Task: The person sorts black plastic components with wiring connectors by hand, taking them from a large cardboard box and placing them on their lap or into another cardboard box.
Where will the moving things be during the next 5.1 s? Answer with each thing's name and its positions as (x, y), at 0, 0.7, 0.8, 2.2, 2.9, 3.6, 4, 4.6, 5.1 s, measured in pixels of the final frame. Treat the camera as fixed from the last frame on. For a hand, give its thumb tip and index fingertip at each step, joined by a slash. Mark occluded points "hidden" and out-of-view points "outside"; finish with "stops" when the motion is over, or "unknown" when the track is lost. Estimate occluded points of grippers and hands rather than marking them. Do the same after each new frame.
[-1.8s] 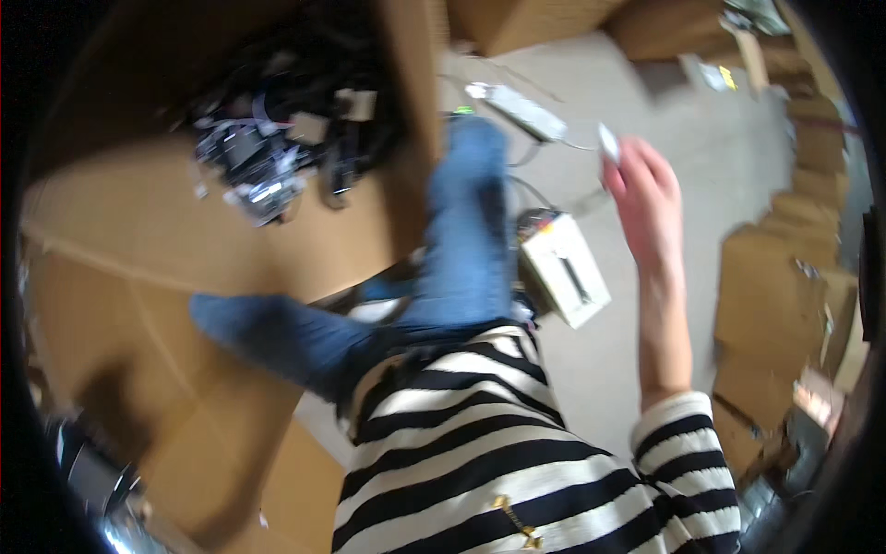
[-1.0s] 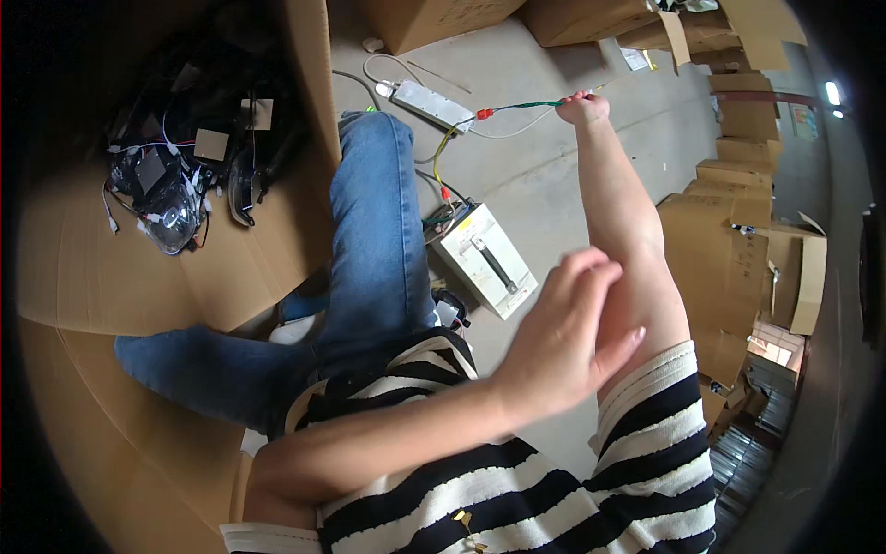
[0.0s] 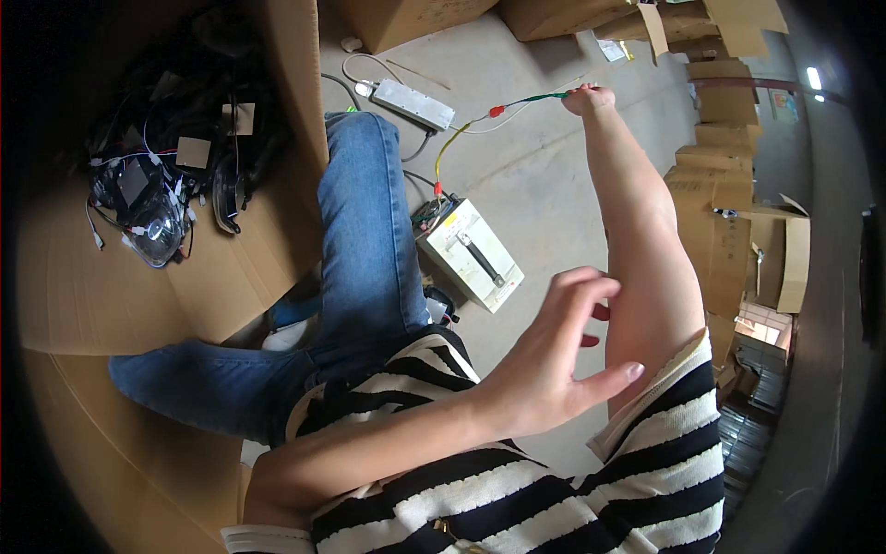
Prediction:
white test connector with colored wires: (587, 89) (585, 87) (584, 87) (368, 311) (344, 317) (314, 347) (314, 335) (345, 344) (326, 343)
black lamp housing with wires: (227, 195) (227, 195) (227, 195) (227, 195) (234, 189) (230, 283) (258, 272) (243, 297) (240, 291)
left hand: (624, 379)/(623, 304) (623, 441)/(630, 376) (598, 517)/(625, 481) (234, 165)/(228, 152) (265, 165)/(274, 169) (271, 337)/(270, 303) (277, 342)/(276, 308) (269, 359)/(272, 332) (257, 341)/(266, 317)
right hand: (591, 91)/(594, 87) (589, 89)/(591, 85) (590, 86)/(593, 84) (389, 312)/(383, 310) (364, 316)/(359, 312) (330, 350)/(330, 350) (332, 338)/(333, 344) (361, 340)/(362, 339) (349, 345)/(344, 336)

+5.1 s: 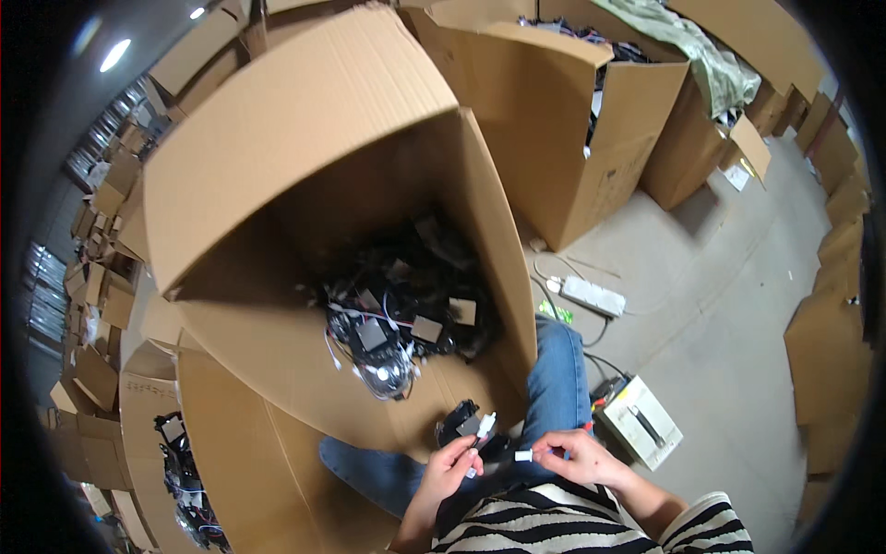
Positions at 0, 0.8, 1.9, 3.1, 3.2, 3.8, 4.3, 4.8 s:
white test connector with colored wires: (523, 456) (511, 458) (518, 456) (507, 433) (506, 434) (526, 428) (498, 439) (524, 411)
black lamp housing with wires: (461, 424) (464, 431) (182, 506) hidden hidden hidden hidden hidden
black lamp housing with wires: (426, 331) (426, 331) (426, 331) (441, 347) (441, 354) (440, 388) (461, 414) (452, 400)
left hand: (473, 453)/(483, 441) (470, 470)/(478, 466) (129, 493)/(101, 482) (424, 334)/(434, 330) (426, 337)/(437, 332) (464, 429)/(477, 413) (477, 460)/(480, 465) (470, 444)/(476, 446)
right hand: (537, 458)/(535, 454) (528, 453)/(529, 449) (531, 451)/(533, 448) (520, 429)/(518, 426) (520, 429)/(518, 427) (536, 424)/(534, 419) (514, 433)/(512, 429) (536, 407)/(536, 403)

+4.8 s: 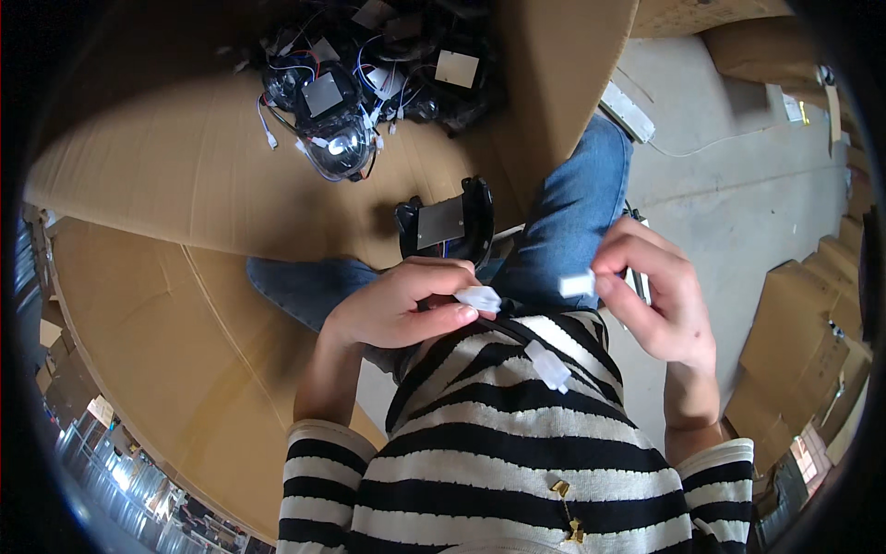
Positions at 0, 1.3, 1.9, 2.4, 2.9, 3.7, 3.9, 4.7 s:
white test connector with colored wires: (576, 285) (561, 328) (615, 284) (549, 304) (552, 285) (514, 308) (511, 317) (512, 325)
black lamp housing with wires: (446, 224) (458, 218) (339, 306) hidden hidden hidden hidden hidden
black lamp housing with wires: (323, 96) (323, 96) (323, 96) (323, 96) (323, 96) (383, 161) (418, 202) (459, 244)
left hand: (471, 312)/(478, 314) (454, 297)/(468, 282) (211, 481)/(194, 447) (91, 384)/(74, 384) (321, 81)/(320, 81) (363, 142)/(377, 141) (405, 196)/(429, 189) (464, 329)/(484, 297)
right hand: (598, 287)/(600, 280) (592, 332)/(603, 330) (638, 287)/(638, 290) (577, 300)/(578, 297) (575, 287)/(572, 284) (538, 308)/(541, 302) (537, 321)/(540, 315) (537, 330)/(539, 323)

